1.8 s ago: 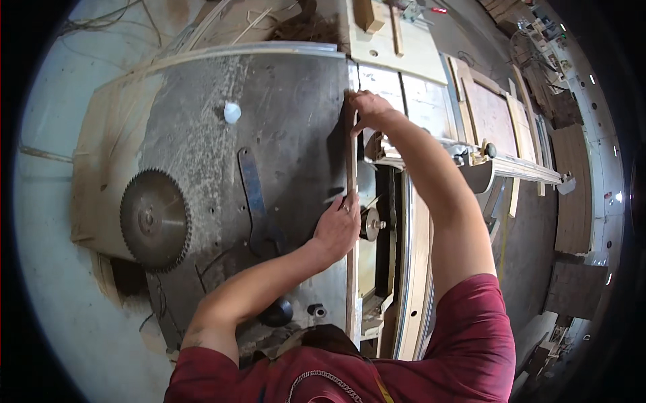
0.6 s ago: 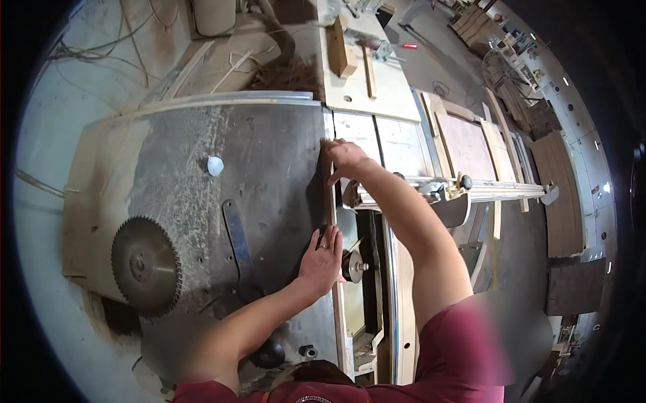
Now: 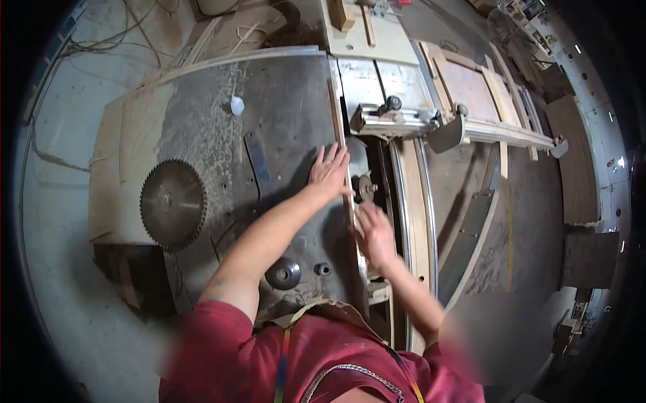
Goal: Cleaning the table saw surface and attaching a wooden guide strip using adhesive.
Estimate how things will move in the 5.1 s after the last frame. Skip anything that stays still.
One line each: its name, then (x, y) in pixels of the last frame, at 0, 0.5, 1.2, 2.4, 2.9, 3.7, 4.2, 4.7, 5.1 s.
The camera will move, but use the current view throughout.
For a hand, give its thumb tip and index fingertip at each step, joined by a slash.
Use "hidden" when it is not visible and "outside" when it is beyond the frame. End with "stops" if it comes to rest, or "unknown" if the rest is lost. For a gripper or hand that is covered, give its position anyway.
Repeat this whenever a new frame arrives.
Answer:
long wooden guide strip: (347, 186) (342, 191) (340, 196) (356, 208) stops
left hand: (355, 189)/(351, 150) (343, 160)/(340, 116) (348, 159)/(342, 120) (243, 307)/(230, 296) (302, 341)/(305, 332) (270, 307)/(266, 300) (246, 303)/(237, 294) (239, 290)/(228, 281) (239, 284)/(224, 275)
right hand: (358, 224)/(361, 205) (359, 274)/(356, 256) (357, 271)/(353, 250) (308, 343)/(306, 336) (304, 375)/(293, 363) (336, 359)/(339, 356) (313, 370)/(318, 367) (334, 323)/(337, 319) (403, 245)/(404, 237)

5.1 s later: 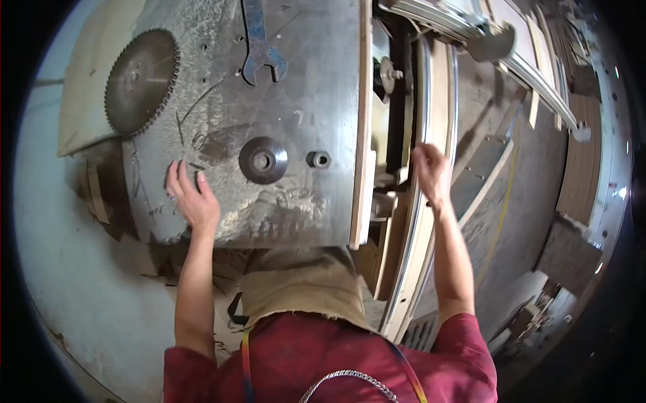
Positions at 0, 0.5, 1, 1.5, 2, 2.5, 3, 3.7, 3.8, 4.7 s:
bunch of thin wood scraps: hidden hidden hidden hidden (392, 32) (425, 49) (402, 264) hidden hidden hidden
left hand: (205, 175)/(188, 162) (197, 189)/(181, 175) unknown
right hand: (420, 149)/(422, 141) (390, 46)/(390, 44) (395, 38)/(402, 40) (396, 38)/(398, 40) (392, 35)/(398, 35) (425, 57)/(423, 62) (399, 279)/(406, 286) (440, 172)/(441, 160) (423, 92)/(427, 80) (419, 46)/(418, 41)

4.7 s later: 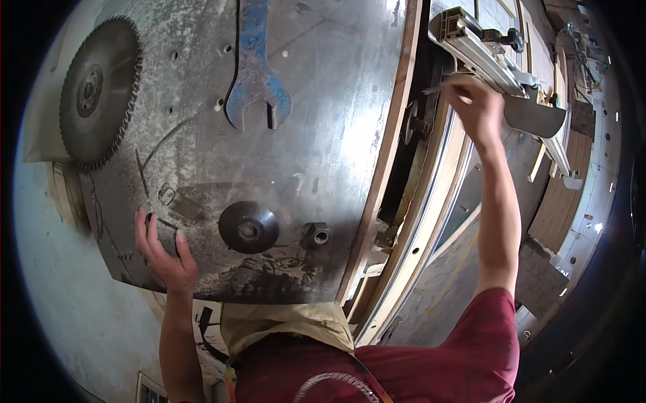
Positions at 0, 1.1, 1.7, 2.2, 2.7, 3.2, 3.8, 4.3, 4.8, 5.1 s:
right hand: (457, 94)/(457, 87) (422, 65)/(424, 68) (414, 76)/(417, 76) (421, 67)/(423, 66) (453, 175)/(452, 177) (426, 227)/(423, 214) (396, 130)/(401, 131) (396, 104)/(397, 106) (400, 99)/(392, 101) (404, 116)/(396, 115)

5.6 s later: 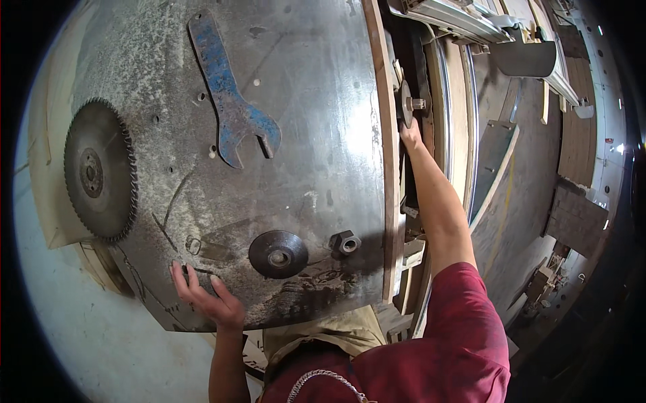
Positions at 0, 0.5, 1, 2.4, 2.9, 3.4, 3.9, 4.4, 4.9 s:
right hand: (410, 117)/(407, 115) (392, 126)/(400, 128) (397, 124)/(401, 123) (432, 331)/(436, 335) (413, 158)/(409, 163) (393, 128)/(387, 136) (405, 145)/(400, 148) (384, 105)/(384, 110) (411, 120)/(409, 120)

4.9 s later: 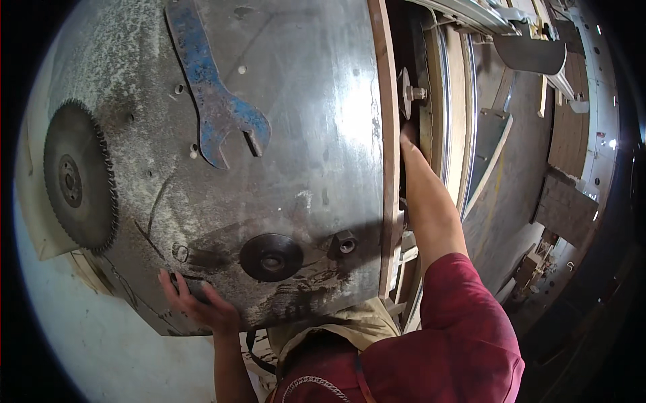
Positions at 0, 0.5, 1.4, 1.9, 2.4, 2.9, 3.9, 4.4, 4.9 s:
right hand: (407, 109)/(405, 109) (403, 112)/(402, 110) (403, 113)/(400, 112) (397, 117)/(396, 117) (429, 135)/(417, 131) (447, 201)/(441, 186) (374, 77)/(376, 74) (365, 71)/(366, 64) (363, 80)/(363, 67)

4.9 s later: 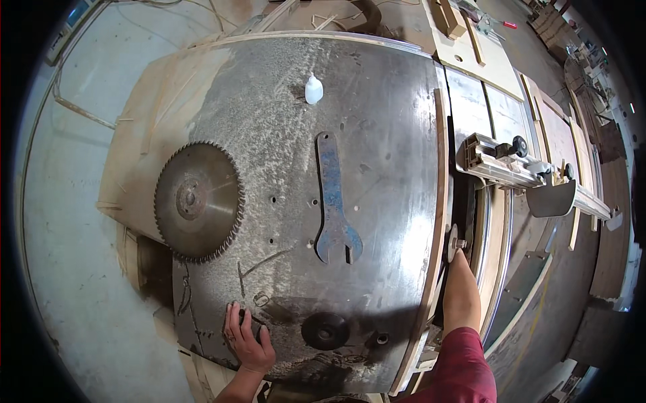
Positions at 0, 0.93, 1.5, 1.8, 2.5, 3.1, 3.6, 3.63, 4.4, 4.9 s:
long wooden guide strip: (438, 242) (438, 242) (438, 242) (438, 242) (438, 242) (438, 242) (438, 242) (438, 242) (426, 310) (389, 333)
left hand: (267, 327)/(253, 311) (267, 325)/(252, 308) (264, 325)/(250, 308) (265, 325)/(250, 307) (262, 322)/(247, 304) (258, 320)/(245, 303) (259, 319)/(247, 302) (260, 319)/(248, 302) (268, 313)/(252, 297) (274, 338)/(253, 317)
right hand: (432, 222)/(434, 210) (432, 246)/(435, 234) (438, 236)/(438, 236) (446, 230)/(440, 232) (441, 249)/(448, 246) (450, 268)/(451, 256) (442, 248)/(449, 242) (444, 249)/(449, 244) (399, 378)/(397, 376) (341, 402)/(342, 393)

